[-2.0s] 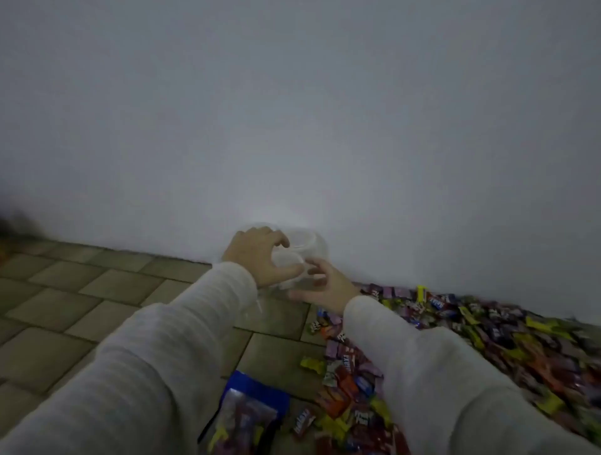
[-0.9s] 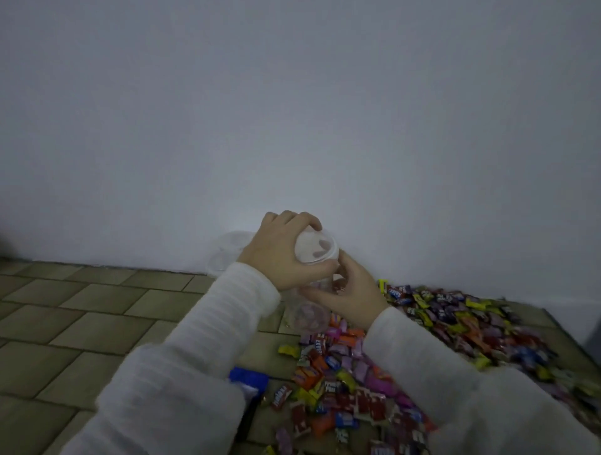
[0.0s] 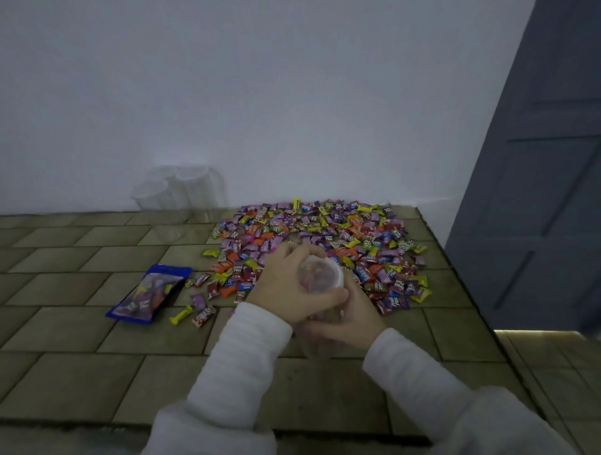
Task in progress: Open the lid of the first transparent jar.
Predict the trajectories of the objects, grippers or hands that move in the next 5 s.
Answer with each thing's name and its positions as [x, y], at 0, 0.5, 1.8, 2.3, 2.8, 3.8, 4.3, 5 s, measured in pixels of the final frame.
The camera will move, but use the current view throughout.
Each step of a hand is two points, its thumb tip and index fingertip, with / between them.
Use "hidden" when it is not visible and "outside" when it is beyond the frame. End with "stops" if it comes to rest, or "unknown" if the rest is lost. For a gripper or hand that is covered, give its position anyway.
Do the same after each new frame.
transparent plastic jar: [319, 314] [329, 325] hidden hidden [332, 309] [335, 309] [335, 309] [332, 313]
round clear jar lid with white rim: [319, 275] [329, 289] [328, 269] [331, 274] [334, 279] [340, 281] [338, 278] [266, 345]
left hand: [345, 293]/[329, 261] [354, 307]/[335, 269] [350, 286]/[338, 264] unknown
right hand: [303, 323]/[315, 268] [310, 335]/[318, 281] [324, 310]/[320, 279] unknown

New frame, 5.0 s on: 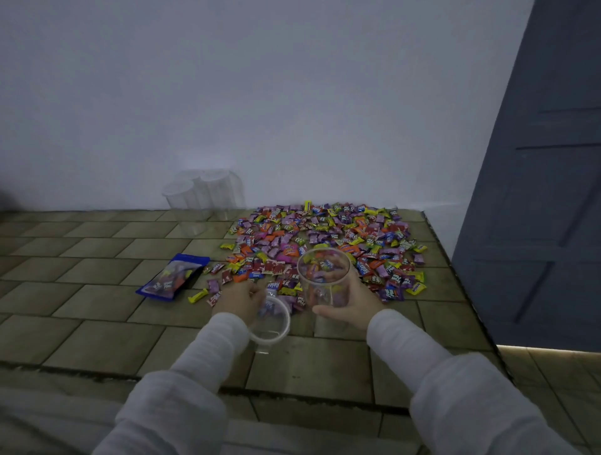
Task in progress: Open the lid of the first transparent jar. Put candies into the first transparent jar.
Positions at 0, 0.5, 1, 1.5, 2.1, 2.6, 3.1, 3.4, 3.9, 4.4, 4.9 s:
round clear jar lid with white rim: [268, 321] [272, 341] stops
handful of wrapped candies: hidden hidden hidden hidden [295, 273] [274, 220] [287, 230] [293, 236] [299, 252] [321, 317] [321, 317]
handful of wrapped candies: hidden hidden hidden hidden [342, 283] [363, 221] [349, 230] [347, 234] [344, 238] [343, 239] [332, 241]
left hand: [261, 291]/[261, 294] [265, 308]/[265, 311] [305, 303]/[301, 273] [310, 288]/[308, 273] [300, 282]/[304, 269] [283, 212]/[281, 208] [299, 222]/[297, 213] [305, 228]/[301, 218] [314, 242]/[309, 235] [283, 240]/[306, 245] [288, 247]/[325, 260]
right hand: [313, 311]/[329, 259] [317, 325]/[326, 264] [339, 294]/[337, 278] [329, 289]/[330, 273] [329, 286]/[332, 279] [350, 213]/[353, 214] [356, 200]/[349, 200] [361, 203]/[356, 207] [355, 196]/[356, 211] [356, 203]/[357, 211] [331, 207]/[323, 204]

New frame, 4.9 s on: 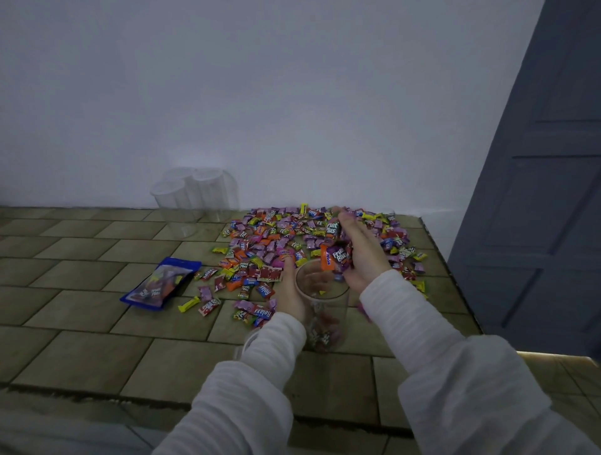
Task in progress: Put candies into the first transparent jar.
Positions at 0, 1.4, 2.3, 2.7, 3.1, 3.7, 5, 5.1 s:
handful of wrapped candies: [334, 250] [325, 326] hidden hidden hidden hidden hidden hidden
left hand: [289, 255]/[328, 271] [294, 255]/[328, 273] [227, 301]/[213, 276] [235, 284]/[213, 261] [224, 271]/[206, 255] [231, 308]/[230, 263] [234, 293]/[233, 268] [234, 292]/[233, 269]
right hand: [337, 214]/[327, 211] [314, 223]/[314, 233] [241, 304]/[258, 279] [245, 292]/[263, 271] [236, 285]/[257, 262] [234, 291]/[249, 264] [270, 297]/[284, 283] [266, 296]/[280, 284]

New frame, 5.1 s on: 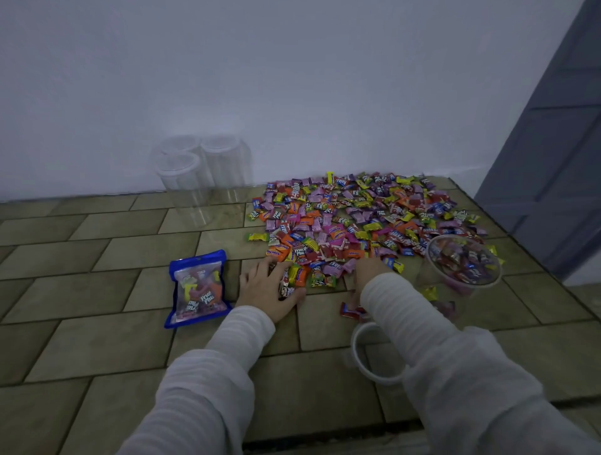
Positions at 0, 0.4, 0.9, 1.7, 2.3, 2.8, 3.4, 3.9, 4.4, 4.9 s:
handful of wrapped candies: hidden [286, 280] [281, 276] [273, 273] [284, 249] [299, 236] [383, 198] [448, 218] [434, 227] [466, 296]
handful of wrapped candies: hidden hidden [318, 258] [323, 255] [338, 235] [348, 221] [435, 176] [493, 196] [483, 197] [479, 198]
left hand: [303, 286]/[290, 259] [300, 281]/[285, 258] [288, 273]/[287, 263] [280, 272]/[281, 269] [298, 238]/[293, 238] [312, 219]/[311, 220] [395, 174]/[392, 177] [462, 200]/[464, 198] [448, 218]/[459, 217] [457, 224]/[452, 206]
right hand: [349, 286]/[357, 270] [316, 269]/[317, 245] [315, 272]/[313, 253] [317, 255]/[324, 243] [331, 221]/[336, 216] [341, 209]/[347, 207] [438, 140]/[421, 149] [504, 168]/[477, 170] [486, 167]/[473, 169] [486, 167]/[464, 169]

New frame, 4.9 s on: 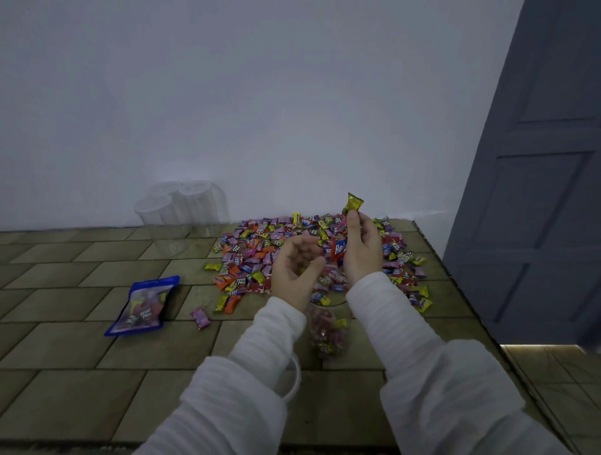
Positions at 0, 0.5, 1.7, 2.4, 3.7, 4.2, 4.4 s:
transparent plastic jar: [329, 314] [327, 313] [326, 304] [324, 304] [320, 281] stops
handful of wrapped candies: [345, 236] [338, 237] [331, 239] [324, 251] [328, 313] hidden hidden
left hand: [324, 258]/[318, 242] [292, 253]/[335, 273] [296, 250]/[326, 263] [295, 253]/[324, 265] [315, 301]/[310, 273] [309, 281]/[306, 276] [300, 266]/[299, 268]
right hand: [352, 211]/[343, 212] [339, 210]/[333, 212] [319, 241]/[321, 226] [312, 259]/[311, 234] [339, 294]/[349, 271] [335, 291]/[338, 271] [341, 265]/[342, 260]

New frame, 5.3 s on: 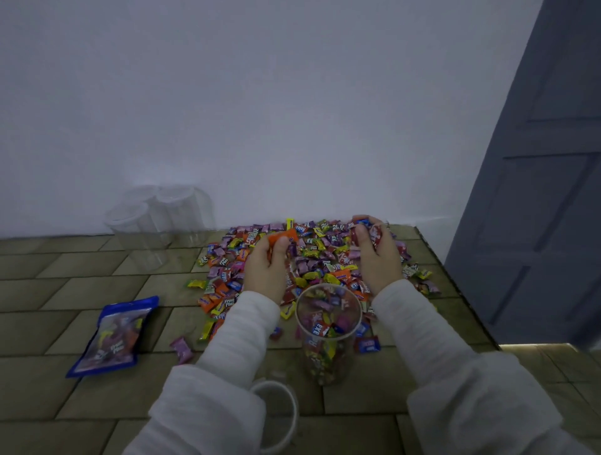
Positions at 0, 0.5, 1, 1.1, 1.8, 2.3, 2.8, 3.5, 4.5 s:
transparent plastic jar: [329, 336] [329, 336] [329, 336] [329, 336] [329, 336] [319, 309] [317, 309] [317, 309] [308, 308]
handful of wrapped candies: [282, 239] [290, 250] [296, 244] [298, 246] [315, 298] hidden hidden hidden hidden
handful of wrapped candies: [364, 231] [357, 245] [352, 229] [348, 228] [343, 226] [336, 234] [330, 249] [316, 296] hidden
left hand: [283, 236]/[287, 241] [291, 247]/[300, 250] [302, 237]/[306, 241] [307, 237]/[302, 238] [295, 245]/[305, 241] [277, 251]/[318, 267] [285, 252]/[313, 266] [289, 254]/[318, 265] [441, 322]/[424, 285]
right hand: [351, 221]/[348, 218] [356, 234]/[365, 226] [348, 218]/[349, 214] [344, 216]/[351, 213] [342, 214]/[353, 212] [327, 219]/[343, 226] [319, 241]/[324, 240] [316, 249]/[302, 240] [438, 276]/[433, 274]

